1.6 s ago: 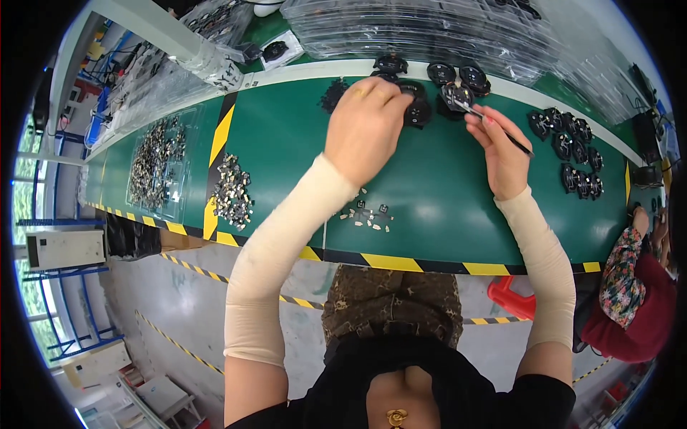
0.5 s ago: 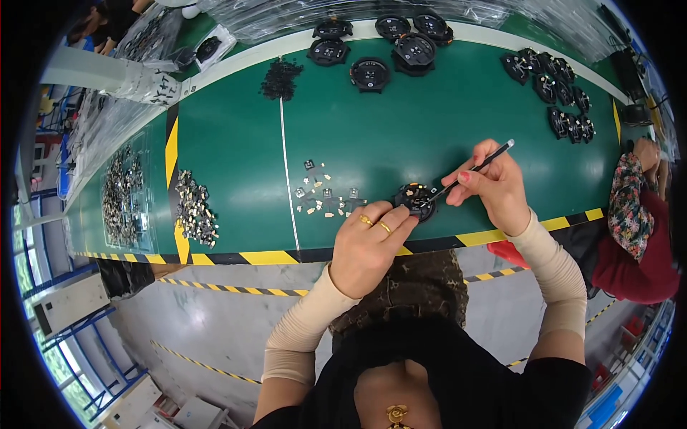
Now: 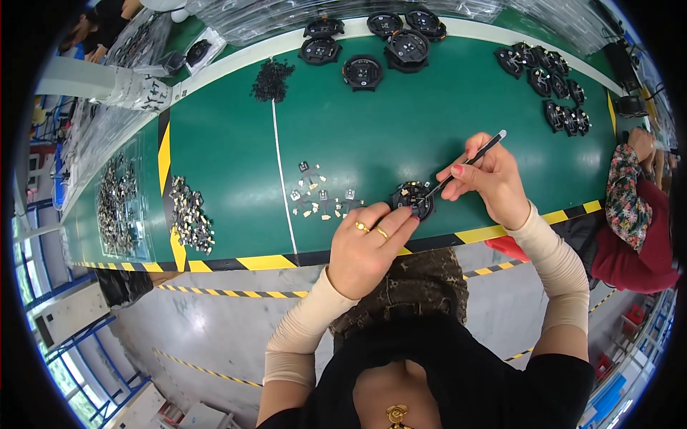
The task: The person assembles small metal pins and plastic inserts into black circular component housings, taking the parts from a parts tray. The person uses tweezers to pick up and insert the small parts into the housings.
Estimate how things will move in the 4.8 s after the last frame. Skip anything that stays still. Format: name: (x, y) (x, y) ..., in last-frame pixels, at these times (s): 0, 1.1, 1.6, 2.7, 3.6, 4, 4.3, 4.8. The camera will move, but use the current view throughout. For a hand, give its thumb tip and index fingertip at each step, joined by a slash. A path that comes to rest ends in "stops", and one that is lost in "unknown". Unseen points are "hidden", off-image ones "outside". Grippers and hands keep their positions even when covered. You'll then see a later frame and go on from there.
metal tweezers: (465, 165) (475, 184) (475, 183) (474, 183) (569, 94) (585, 75) (557, 71) (405, 83)
black round housing: (412, 201) (414, 200) (416, 200) (415, 196) (517, 72) (573, 79) (580, 82) (599, 92)
black round housing: (362, 72) (362, 72) (362, 72) (362, 72) (362, 72) (362, 72) (362, 72) (380, 120)
black round housing: (408, 46) (408, 46) (408, 46) (408, 46) (408, 46) (408, 46) (408, 46) (415, 108)
left hand: (393, 235)/(411, 218) (394, 239)/(411, 216) (395, 238)/(411, 214) (392, 236)/(413, 214) (387, 233)/(410, 217) (389, 237)/(413, 217) (381, 154)/(395, 120) (383, 173)/(386, 128)
right hand: (455, 164)/(468, 154) (463, 179)/(453, 172) (470, 176)/(458, 168) (467, 176)/(459, 171) (523, 81)/(525, 72) (573, 73)/(584, 76) (522, 47)/(523, 34) (408, 97)/(406, 73)

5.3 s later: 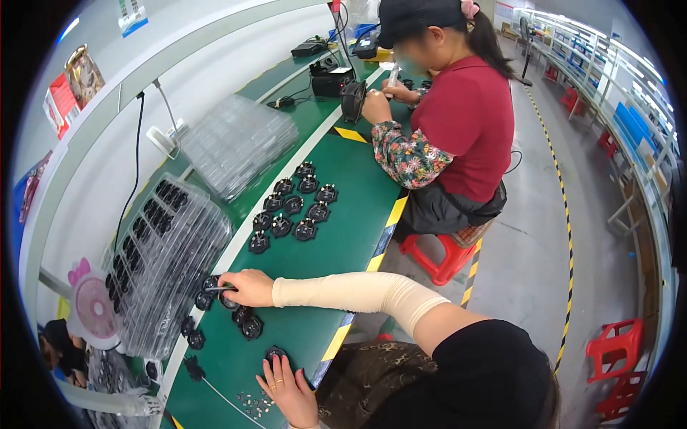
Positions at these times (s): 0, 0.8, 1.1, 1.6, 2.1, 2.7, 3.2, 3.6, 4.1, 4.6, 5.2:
metal tweezers: (221, 289) (236, 285) (236, 317) (278, 379) (281, 373) (302, 329) (302, 334) (300, 334) (296, 357) (289, 354) (282, 360)
black round housing: (276, 356) (277, 354) (279, 366) (279, 364) (279, 364) (288, 372) stops
black round housing: (229, 298) (246, 295) (246, 299) (246, 306) stops
small flex circuit with metal contacts: hidden hidden hidden (274, 386) (274, 378) (294, 360) (297, 364) (296, 364) hidden hidden hidden
left hand: (299, 373)/(282, 358) (305, 362)/(290, 352) (306, 374)/(294, 367) (292, 398)/(277, 392) (296, 405)/(278, 401) (308, 390)/(297, 374) (307, 391)/(299, 376) (310, 392)/(299, 378) (306, 393)/(298, 376) (305, 386)/(300, 379) (306, 385)/(303, 380)
right hand: (226, 294)/(224, 288) (241, 293)/(232, 279) (238, 321)/(233, 313) (304, 377)/(286, 381) (304, 365)/(290, 374) (298, 332)/(297, 326) (299, 335)/(298, 327) (297, 336)/(296, 329) (300, 363)/(281, 358) stops

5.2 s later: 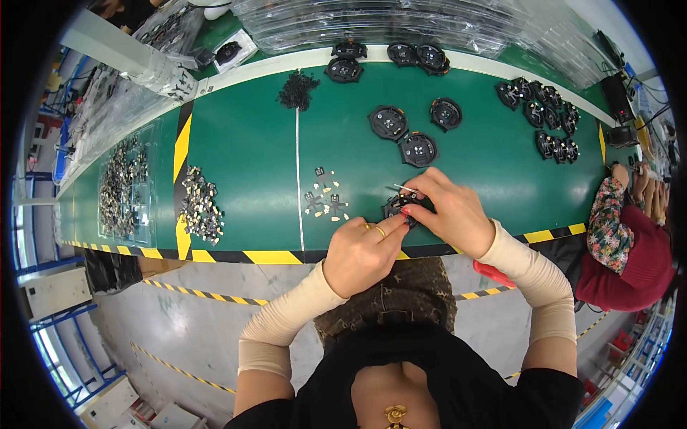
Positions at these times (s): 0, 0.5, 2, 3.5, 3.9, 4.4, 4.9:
metal tweezers: (406, 190) (410, 202) (390, 211) (400, 205) (364, 209) (477, 202) (474, 214)
black round housing: (418, 149) (418, 149) (418, 149) (418, 149) (418, 149) (413, 194) (413, 226)
small flex circuit with metal contacts: (335, 204) hidden hidden hidden (343, 199) (431, 181) (421, 216)
left hand: (394, 236)/(401, 231) (384, 247)/(405, 231) (354, 238)/(352, 221) (350, 231)/(349, 216) (347, 229)/(346, 214) (422, 231)/(425, 203) (400, 253)/(413, 238)
right hand: (411, 208)/(411, 190) (413, 216)/(413, 198) (412, 261)/(407, 230) (428, 230)/(415, 218) (404, 239)/(379, 225) (475, 202)/(471, 190) (469, 210)/(477, 204)

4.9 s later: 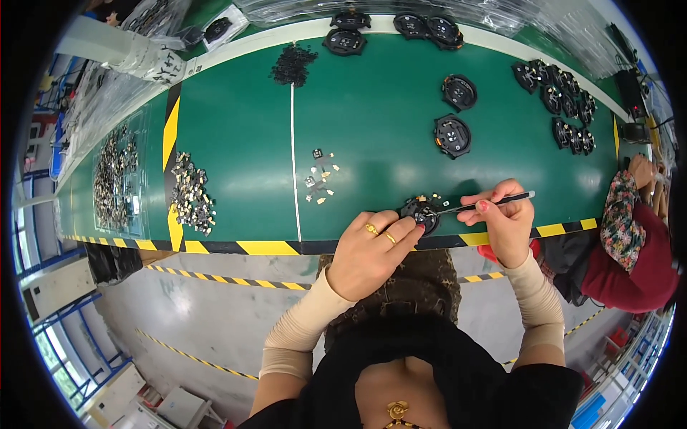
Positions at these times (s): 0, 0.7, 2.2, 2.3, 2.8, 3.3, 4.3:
metal tweezers: (485, 204) (476, 194) (482, 195) (473, 196) (427, 201) (619, 125) hidden
black round housing: (420, 214) (420, 216) (419, 216) (419, 215) (422, 213) (605, 123) hidden
left hand: (405, 243)/(419, 228) (398, 244)/(412, 231) (397, 250)/(415, 230) (396, 250)/(415, 230) (396, 247)/(416, 229) (394, 243)/(414, 233) (356, 201)/(355, 176)
right hand: (480, 199)/(489, 193) (473, 189)/(488, 185) (476, 191)/(480, 182) (477, 200)/(470, 184) (430, 215)/(428, 193) (605, 122)/(612, 120) (414, 176)/(410, 148)

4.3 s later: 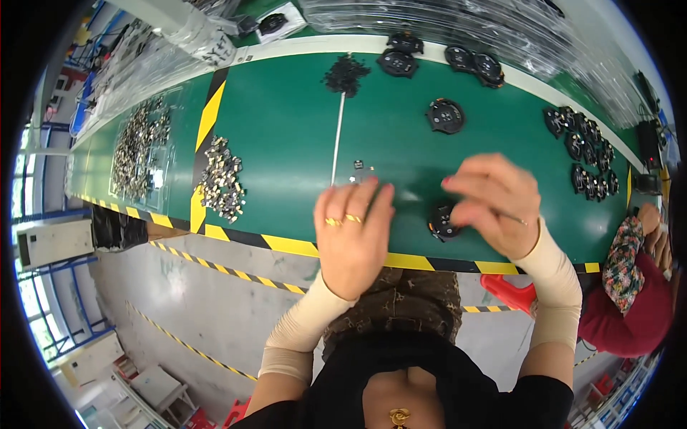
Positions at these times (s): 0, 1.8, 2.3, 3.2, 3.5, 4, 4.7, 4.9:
metal tweezers: hidden (502, 223) (494, 222) (465, 235) (449, 221) (509, 213) (572, 203) (611, 218)
black round housing: (444, 220) (438, 224) (435, 229) (437, 227) (436, 225) (540, 185) (551, 203) (595, 209)
small flex circuit with metal contacts: hidden (459, 209) (441, 223) hidden hidden hidden hidden hidden
left hand: (387, 215)/(391, 191) (427, 263)/(447, 242) (409, 259)/(431, 244) (412, 264)/(431, 244) (410, 255)/(435, 242) (410, 259)/(430, 247) (410, 251)/(430, 245) (408, 250)/(428, 244)
right hand: (447, 200)/(449, 174) (507, 220)/(512, 213) (495, 217)/(504, 212) (471, 227)/(462, 205) (448, 229)/(442, 205) (542, 193)/(553, 184) (553, 207)/(560, 199) (594, 213)/(601, 209)

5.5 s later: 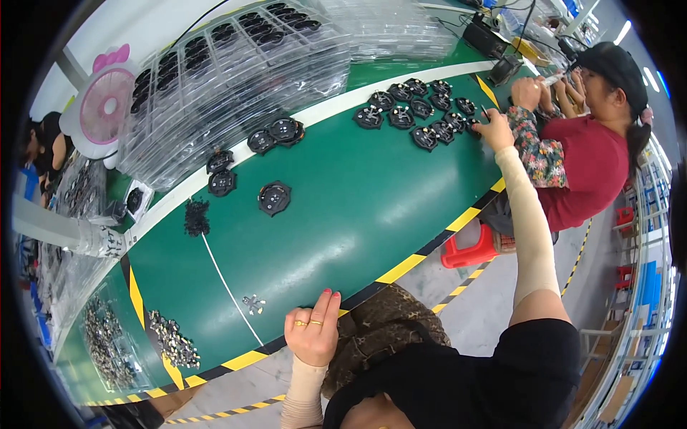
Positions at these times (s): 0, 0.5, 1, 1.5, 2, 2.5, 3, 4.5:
metal tweezers: (485, 114) (278, 194) (294, 288) (291, 254) (339, 229) (347, 236) (343, 235) (387, 148)
black round housing: (274, 197) (272, 196) (279, 263) (279, 263) (305, 281) (303, 281) (302, 281) hidden
small flex circuit with metal contacts: (252, 305) (252, 305) (252, 305) (265, 263) (298, 270) (300, 275) (300, 275) hidden
left hand: (324, 308)/(333, 295) (311, 324)/(309, 308) (288, 316)/(278, 303) (300, 303)/(283, 292) (313, 310)/(313, 289) (309, 312)/(313, 291) (314, 313)/(311, 290) (310, 309)/(315, 290)
right hand: (471, 125)/(482, 115) (279, 203)/(270, 183) (325, 308)/(309, 297) (327, 258)/(312, 264) (333, 229)/(339, 217) (339, 236)/(347, 226) (336, 234)/(341, 225) (391, 147)/(379, 135)

